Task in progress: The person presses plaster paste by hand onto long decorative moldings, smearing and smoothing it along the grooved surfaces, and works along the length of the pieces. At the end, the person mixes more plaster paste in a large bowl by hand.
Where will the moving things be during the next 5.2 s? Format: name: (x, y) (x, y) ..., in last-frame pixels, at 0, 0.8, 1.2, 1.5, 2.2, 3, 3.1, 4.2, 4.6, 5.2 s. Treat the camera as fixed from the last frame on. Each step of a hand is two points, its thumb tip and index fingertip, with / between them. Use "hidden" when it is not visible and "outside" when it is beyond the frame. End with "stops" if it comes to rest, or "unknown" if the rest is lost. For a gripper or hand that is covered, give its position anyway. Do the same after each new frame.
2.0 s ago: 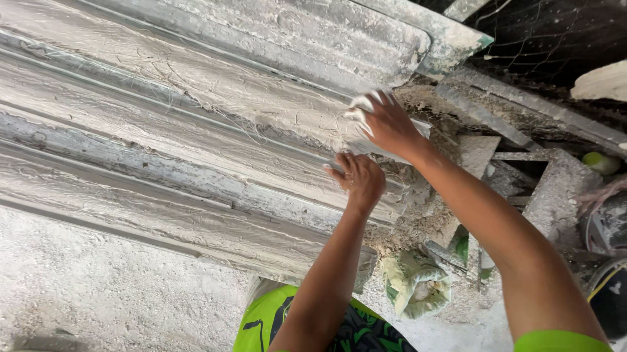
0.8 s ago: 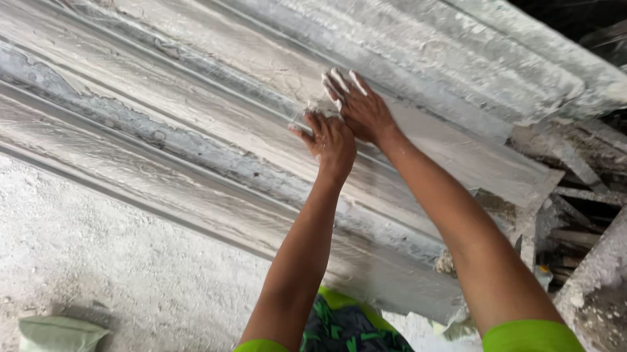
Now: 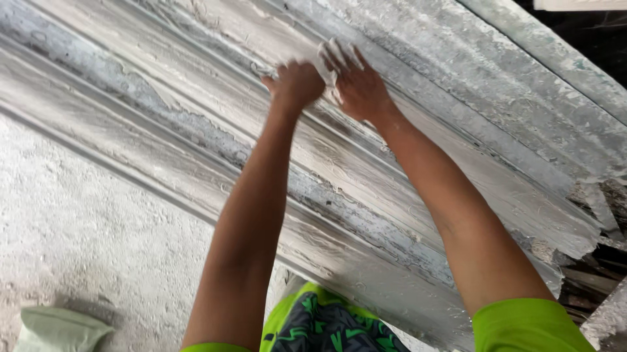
left hand: (315, 75)/(313, 71) (323, 108)/(312, 95) (259, 63)/(249, 43) (201, 26)/(192, 9) outside outside outside outside outside outside
right hand: (333, 87)/(322, 51) (325, 84)/(315, 47) (251, 37)/outside outside outside outside outside outside outside outside

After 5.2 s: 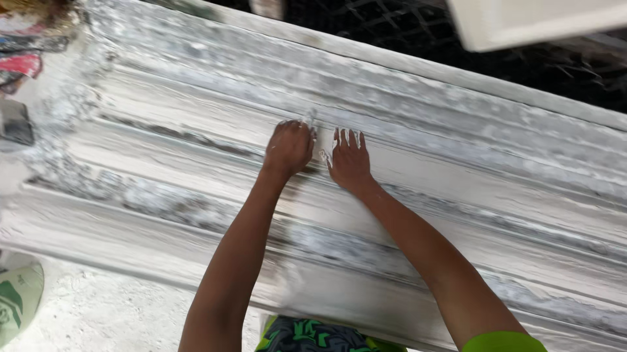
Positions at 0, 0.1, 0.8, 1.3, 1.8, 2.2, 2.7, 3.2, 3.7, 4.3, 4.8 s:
left hand: (313, 135)/(306, 135) (354, 149)/(346, 147) (524, 237)/(519, 220) outside outside outside outside outside/(505, 350) (295, 330)/(277, 320) (159, 251)/(140, 237) (80, 237)/(57, 219)
right hand: (327, 157)/(338, 133) (361, 166)/(369, 143) (555, 210)/(564, 187) outside outside outside outside (506, 193)/(498, 169) (342, 149)/(331, 122) (188, 105)/(175, 74) (163, 52)/(153, 33)

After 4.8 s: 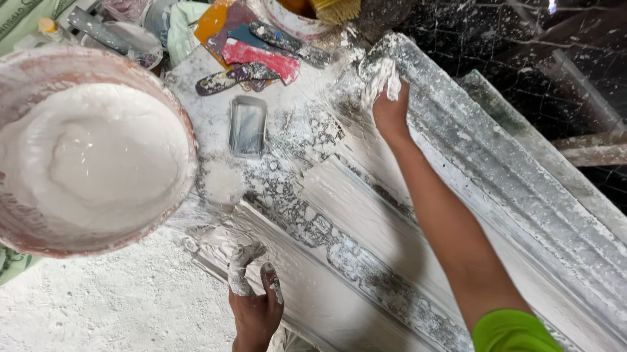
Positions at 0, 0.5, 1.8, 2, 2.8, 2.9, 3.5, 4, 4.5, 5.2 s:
left hand: (266, 272)/(255, 247) (288, 237)/(279, 212) outside outside outside outside outside outside outside outside
right hand: (375, 92)/(376, 71) (402, 160)/(410, 155) outside outside unknown

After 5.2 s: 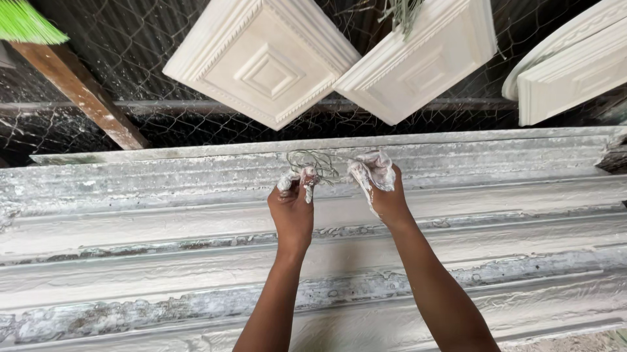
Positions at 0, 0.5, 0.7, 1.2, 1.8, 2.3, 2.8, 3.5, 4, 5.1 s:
bunch of thin wire loops: (312, 165) (313, 176) (316, 185) (303, 211) (209, 273) (82, 348) (40, 338) outside outside outside
bent wire loop: hidden hidden hidden hidden hidden hidden hidden (30, 211) outside outside
left hand: (310, 175)/(313, 178) (311, 186)/(315, 185) (315, 191)/(318, 195) (299, 216)/(302, 217) (195, 294)/(193, 286) outside outside outside outside outside
right hand: (363, 175)/(369, 159) (386, 186)/(393, 176) (429, 121)/(435, 121) outside/(442, 3) (241, 278)/(236, 272) (125, 325)/(129, 313) (88, 312)/(94, 299) (72, 220)/(76, 217) (46, 272)/(42, 268) outside

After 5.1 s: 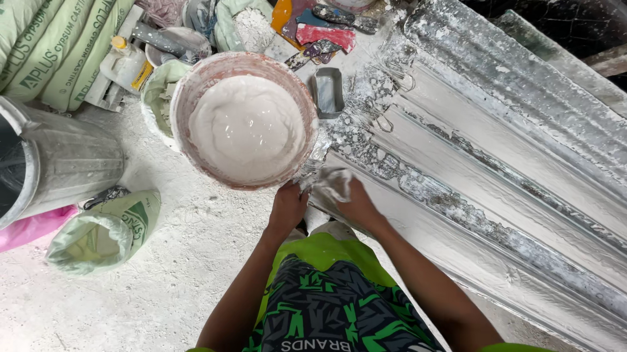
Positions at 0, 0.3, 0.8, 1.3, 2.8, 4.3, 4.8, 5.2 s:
left hand: (306, 193)/(299, 192) (296, 179)/(296, 172) (300, 173)/(297, 162) (295, 169)/(290, 160) (298, 204)/(297, 201) (316, 189)/(304, 189) (308, 179)/(299, 178) (322, 175)/(306, 172)
right hand: (335, 182)/(333, 173) (314, 186)/(318, 172) (310, 180)/(315, 161) (308, 175)/(313, 165) (331, 180)/(339, 173) (350, 211)/(369, 188) (450, 248)/(471, 235) (477, 256)/(495, 239)

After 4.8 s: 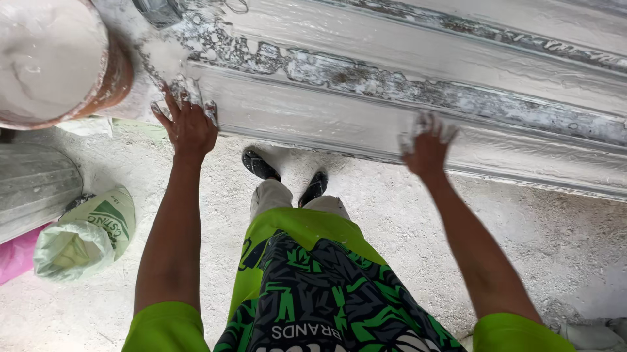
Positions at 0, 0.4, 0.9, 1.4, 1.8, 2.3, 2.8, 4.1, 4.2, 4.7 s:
left hand: (209, 111)/(203, 115) (218, 101)/(205, 105) (237, 48)/(232, 46) (230, 9)/(225, 13) (238, 33)/(230, 35) (238, 28)/(231, 31) (244, 37)/(238, 41) (272, 54)/(272, 54) (270, 56)/(269, 58) (319, 60)/(315, 60)
right hand: (399, 135)/(421, 113) (433, 135)/(447, 108) (298, 60)/(293, 39) (261, 29)/(258, 13) (260, 52)/(263, 37) (265, 39)/(269, 26) (297, 18)/(312, 20) (311, 52)/(323, 46) (332, 61)/(341, 54) (368, 67)/(373, 43)

